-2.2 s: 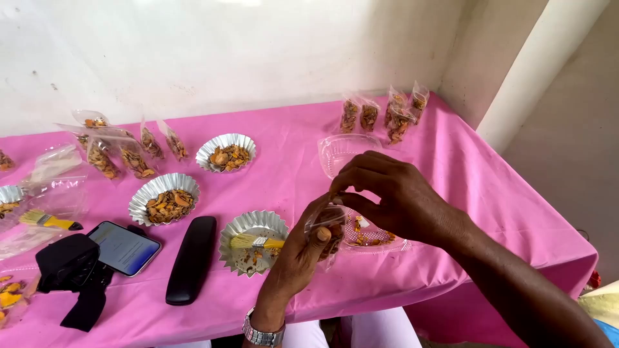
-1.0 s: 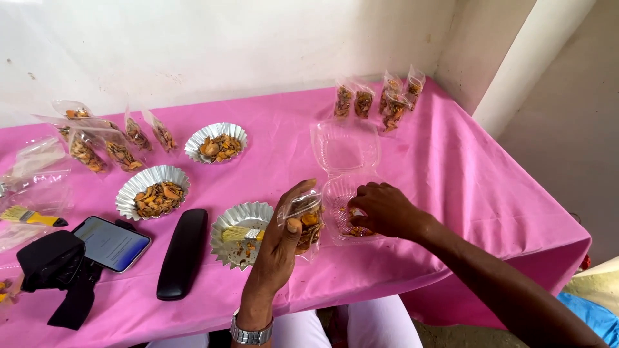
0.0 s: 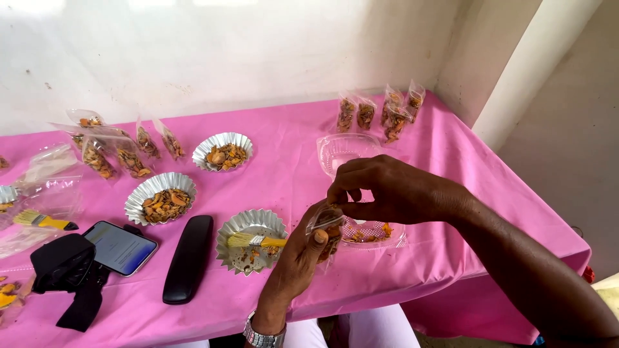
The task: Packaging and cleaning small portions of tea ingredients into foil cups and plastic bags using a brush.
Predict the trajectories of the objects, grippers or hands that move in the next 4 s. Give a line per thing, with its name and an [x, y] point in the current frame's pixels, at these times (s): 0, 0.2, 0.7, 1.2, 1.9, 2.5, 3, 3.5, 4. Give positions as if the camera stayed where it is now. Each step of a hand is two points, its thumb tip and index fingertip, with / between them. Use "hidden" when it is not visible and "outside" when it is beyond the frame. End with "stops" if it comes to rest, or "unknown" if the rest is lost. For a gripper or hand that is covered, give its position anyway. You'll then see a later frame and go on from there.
small clear zip bag of dried tea pieces: [328, 234] [328, 236] [332, 239] [306, 238] [311, 240] [341, 243] [340, 242] [310, 240] [308, 237]
left hand: [320, 231]/[337, 204] [321, 230]/[339, 204] [323, 227]/[339, 196] [288, 236]/[312, 201] [296, 238]/[319, 209] [329, 234]/[354, 210] [327, 234]/[346, 209] [292, 244]/[321, 205] [290, 239]/[315, 207]
right hand: [337, 211]/[335, 210] [339, 208]/[332, 210] [335, 207]/[324, 209] [383, 219]/[380, 213] [381, 229]/[389, 232] [346, 198]/[343, 191] [355, 208]/[333, 209] [374, 204]/[363, 194] [363, 236]/[355, 234]

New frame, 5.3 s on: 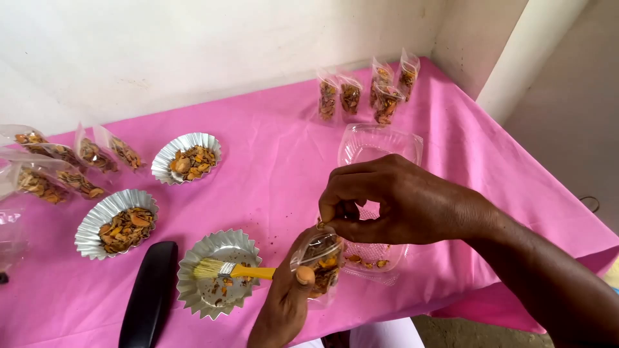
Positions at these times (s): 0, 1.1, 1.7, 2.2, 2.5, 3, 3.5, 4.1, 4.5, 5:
small clear zip bag of dried tea pieces: [320, 265] [330, 264] [330, 272] [283, 261] [261, 266] [303, 285] [291, 283] [262, 293] [264, 284] [270, 283]
clear plastic clamshell container: [375, 200] [375, 200] [375, 200] [375, 200] [375, 200] [375, 200] [375, 200] [367, 197] [353, 192] [344, 196]
left hand: [304, 272]/[324, 228] [316, 272]/[324, 226] [318, 271]/[354, 233] [258, 279]/[295, 207] [227, 288]/[271, 212] [283, 306]/[315, 234] [267, 300]/[308, 234] [272, 241]/[283, 256] [253, 298]/[275, 238] [243, 306]/[280, 242]
right hand: [330, 225]/[331, 225] [332, 236]/[333, 240] [330, 244]/[315, 249] [349, 238]/[337, 230] [309, 318]/[302, 319] [312, 262]/[304, 250] [331, 237]/[321, 224] [360, 262]/[356, 264] [363, 255]/[367, 261] [361, 258]/[348, 259]

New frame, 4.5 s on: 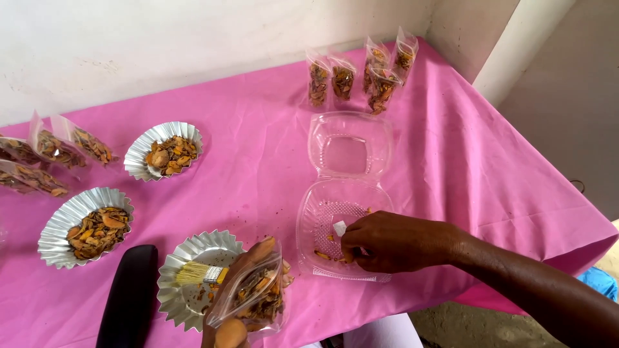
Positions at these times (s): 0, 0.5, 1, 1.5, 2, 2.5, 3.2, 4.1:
small clear zip bag of dried tea pieces: [253, 298] [261, 298] [277, 293] [317, 304] [321, 323] [317, 319] [320, 297] [321, 290]
clear plastic clamshell container: [348, 190] [337, 198] stops
left hand: [242, 319]/[265, 243] [230, 333]/[270, 248] [251, 321]/[290, 241] [290, 328]/[322, 248] outside/[349, 285] [295, 331]/[350, 269] [295, 332]/[335, 230] [300, 283]/[340, 243]
right hand: [359, 256]/[364, 263] [357, 259]/[343, 260] [360, 258]/[353, 265] [313, 274]/[314, 270] [320, 290]/[321, 293] [305, 293]/[291, 295] [346, 297]/[319, 274] [332, 274]/[293, 266]

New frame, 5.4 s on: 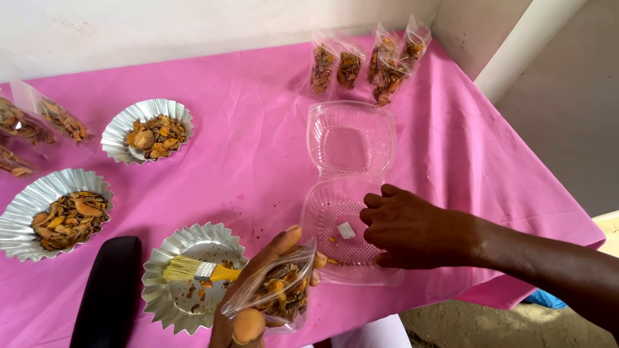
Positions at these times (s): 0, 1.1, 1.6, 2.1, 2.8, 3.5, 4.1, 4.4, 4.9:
small clear zip bag of dried tea pieces: [279, 293] [336, 306] [330, 314] [311, 316] [311, 320] [322, 327] [342, 331] [332, 328] [342, 340]
clear plastic clamshell container: [351, 187] [351, 187] [351, 187] [351, 187] [364, 200] [375, 205] [375, 206] [365, 206] [365, 206]
left hand: [240, 323]/[290, 233] [333, 321]/[349, 263] [328, 308]/[348, 261] [302, 308]/[319, 265] [295, 307]/[316, 275] [308, 313]/[334, 286] [331, 331]/[348, 290] [306, 324]/[342, 281] outside/[364, 276]
right hand: [379, 264]/[396, 249] [391, 260]/[395, 254] [378, 257]/[398, 257] [347, 269]/[349, 267] [346, 275]/[350, 272] [348, 272]/[350, 273] [356, 239]/[354, 237] [359, 237]/[355, 239] [359, 322]/[331, 301]

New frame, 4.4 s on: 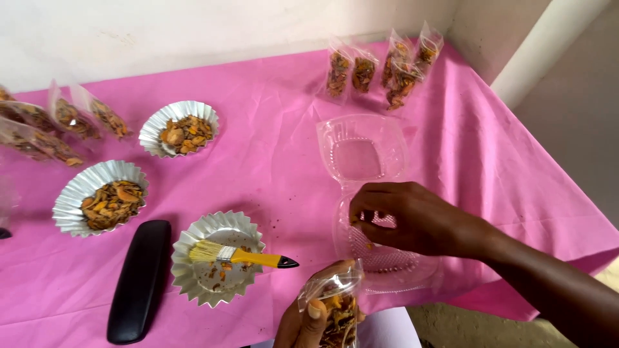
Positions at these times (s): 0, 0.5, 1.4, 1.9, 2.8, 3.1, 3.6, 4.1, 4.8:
small clear zip bag of dried tea pieces: [337, 309] [342, 310] [353, 307] [359, 310] [300, 302] [315, 300] [332, 319] [329, 305] [317, 305]
left hand: [312, 301]/[348, 269] [337, 317]/[366, 259] [347, 318]/[372, 252] [345, 326]/[359, 233] [274, 336]/[303, 243] [290, 330]/[324, 244] [322, 339]/[364, 263] [305, 324]/[335, 249] [293, 331]/[332, 253]
right hand: [365, 227]/[360, 228] [357, 292]/[333, 274] [354, 278]/[340, 275] [363, 274]/[357, 284] [369, 241]/[368, 237] [366, 232]/[370, 237] [338, 287]/[320, 283] [357, 271]/[328, 266] [404, 197]/[407, 208]

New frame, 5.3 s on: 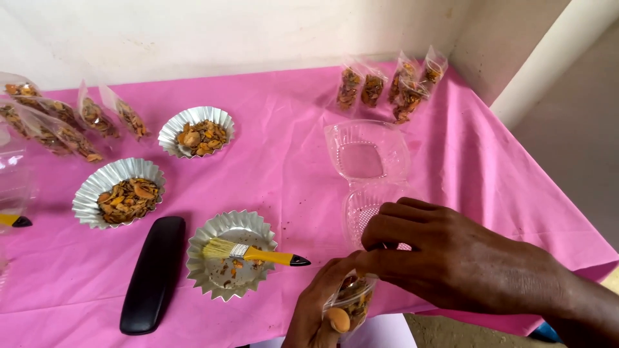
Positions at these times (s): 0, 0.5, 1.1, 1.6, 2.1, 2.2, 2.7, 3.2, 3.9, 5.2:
small clear zip bag of dried tea pieces: [351, 301] [343, 302] [341, 305] [350, 328] [374, 344] outside outside outside [502, 74] [437, 106]
left hand: [331, 315]/[368, 254] [322, 311]/[361, 239] [366, 320]/[359, 270] [373, 338]/[358, 288] outside/[363, 296] outside/[358, 288] outside/[366, 301] outside/[349, 336] unknown
right hand: [372, 266]/[352, 263] [365, 281]/[346, 275] [364, 298]/[361, 287] [372, 313]/[375, 310] [405, 338]/[407, 333] outside outside outside [534, 58]/[526, 64] [450, 93]/[452, 92]

